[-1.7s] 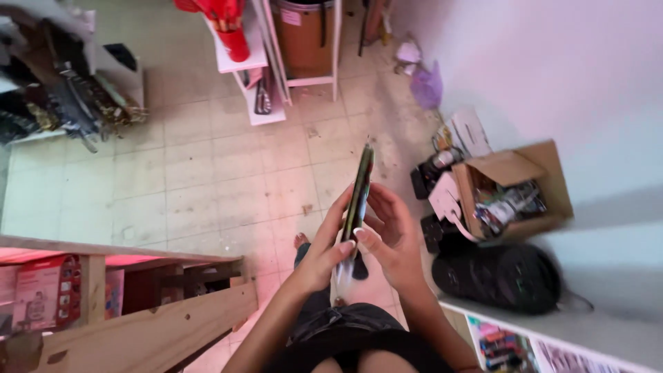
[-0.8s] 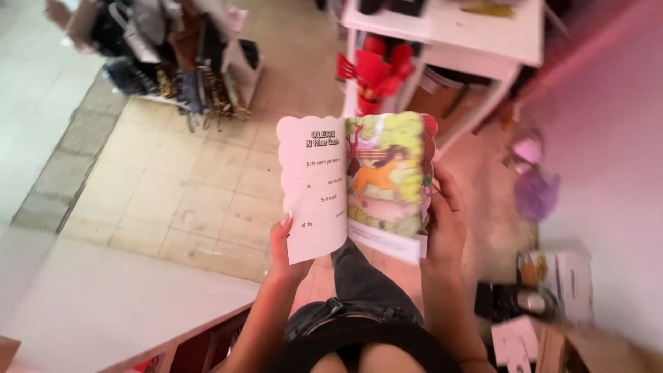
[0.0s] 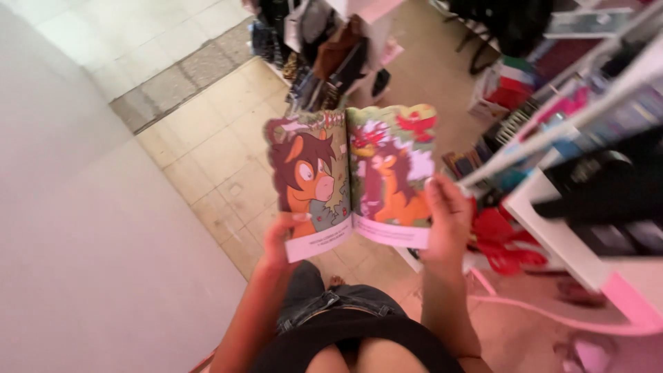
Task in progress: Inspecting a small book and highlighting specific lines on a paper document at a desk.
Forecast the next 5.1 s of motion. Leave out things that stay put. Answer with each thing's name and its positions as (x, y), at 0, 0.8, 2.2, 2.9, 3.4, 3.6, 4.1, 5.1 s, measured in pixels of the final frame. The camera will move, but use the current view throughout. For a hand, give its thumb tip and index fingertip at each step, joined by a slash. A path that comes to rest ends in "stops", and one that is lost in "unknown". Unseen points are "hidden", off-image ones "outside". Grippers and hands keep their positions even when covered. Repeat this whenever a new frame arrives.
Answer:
small illustrated children's book: (351, 178) (177, 19) outside outside outside outside outside outside
left hand: (316, 211)/(314, 203) (132, 75)/(143, 61) outside outside outside outside outside outside
right hand: (427, 184)/(430, 174) outside outside outside outside outside outside outside

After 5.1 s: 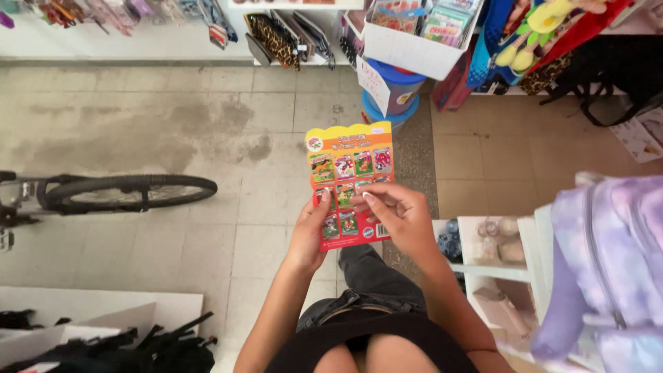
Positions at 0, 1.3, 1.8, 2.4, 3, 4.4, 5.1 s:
small illustrated children's book: (350, 184) outside outside (438, 38) stops
left hand: (328, 188)/(342, 185) outside outside (435, 23)/(439, 20) (430, 25)/(443, 15) outside (497, 106)/(539, 107)
right hand: (366, 197)/(358, 186) outside outside (448, 29)/(450, 25) (451, 31)/(453, 19) outside (498, 104)/(540, 133)

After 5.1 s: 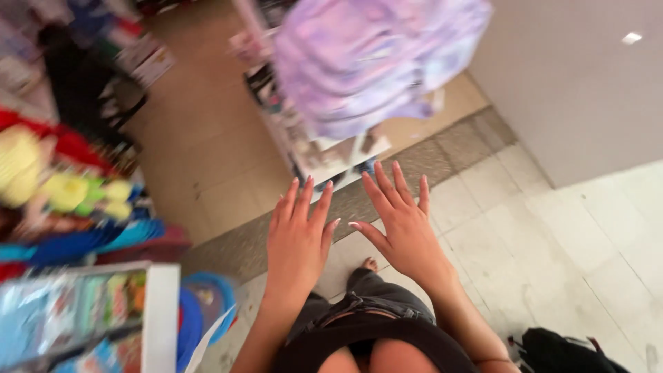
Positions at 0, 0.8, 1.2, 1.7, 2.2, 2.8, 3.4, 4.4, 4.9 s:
left hand: (335, 222)/(331, 185) (622, 162)/(649, 136) outside outside outside outside outside outside outside
right hand: (350, 225)/(362, 176) (623, 169)/(655, 153) outside outside outside outside outside outside outside

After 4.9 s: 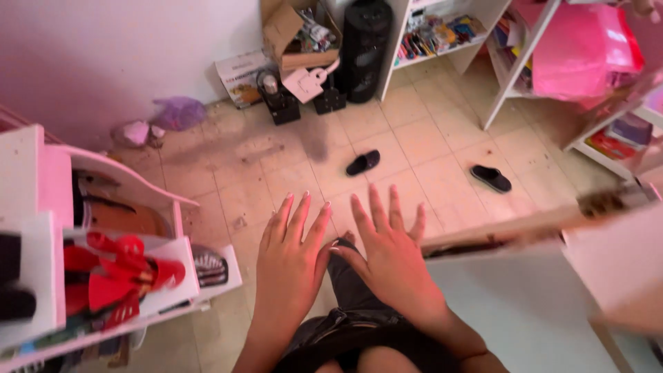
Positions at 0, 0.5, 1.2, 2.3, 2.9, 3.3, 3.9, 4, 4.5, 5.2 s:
left hand: (332, 243)/(328, 207) (367, 76)/(376, 41) outside outside outside outside outside outside outside outside
right hand: (331, 248)/(353, 197) (368, 80)/(392, 48) (491, 1)/outside outside outside outside outside outside outside outside

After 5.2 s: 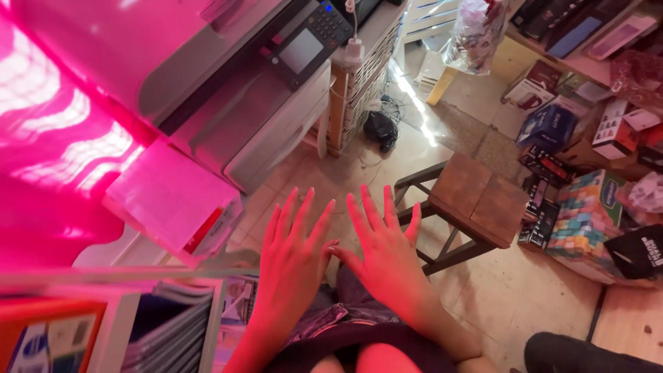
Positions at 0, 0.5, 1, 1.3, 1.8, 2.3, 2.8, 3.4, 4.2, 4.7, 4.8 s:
left hand: (336, 242)/(332, 203) (342, 122)/(345, 81) (340, 69)/(343, 25) (338, 57)/(342, 12) (340, 55)/(358, 9) (383, 73)/(406, 35) (397, 79)/(428, 53) (393, 80)/(425, 47) (418, 106)/(445, 77) (453, 143)/(485, 125) (464, 161)/(501, 142)
right hand: (328, 248)/(349, 196) (340, 131)/(360, 86) (342, 76)/(353, 32) (337, 61)/(352, 21) (342, 60)/(366, 22) (379, 76)/(417, 50) (396, 87)/(437, 66) (394, 85)/(431, 60) (421, 112)/(468, 97) (445, 151)/(496, 153) (456, 166)/(510, 171)

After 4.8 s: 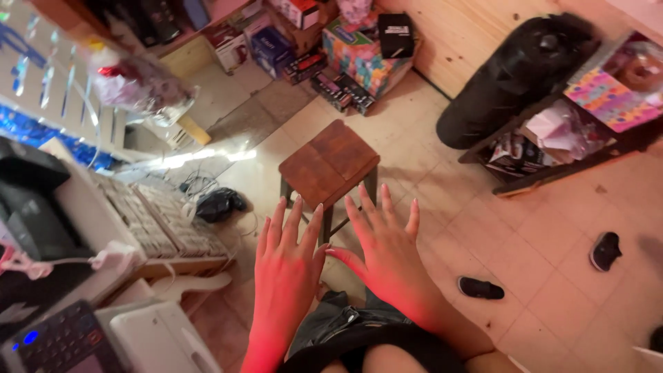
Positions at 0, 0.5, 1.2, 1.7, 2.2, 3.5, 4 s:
left hand: (326, 245)/(319, 207) (514, 206)/(531, 169) outside outside outside outside outside
right hand: (327, 252)/(347, 199) (505, 210)/(537, 169) outside outside outside outside outside

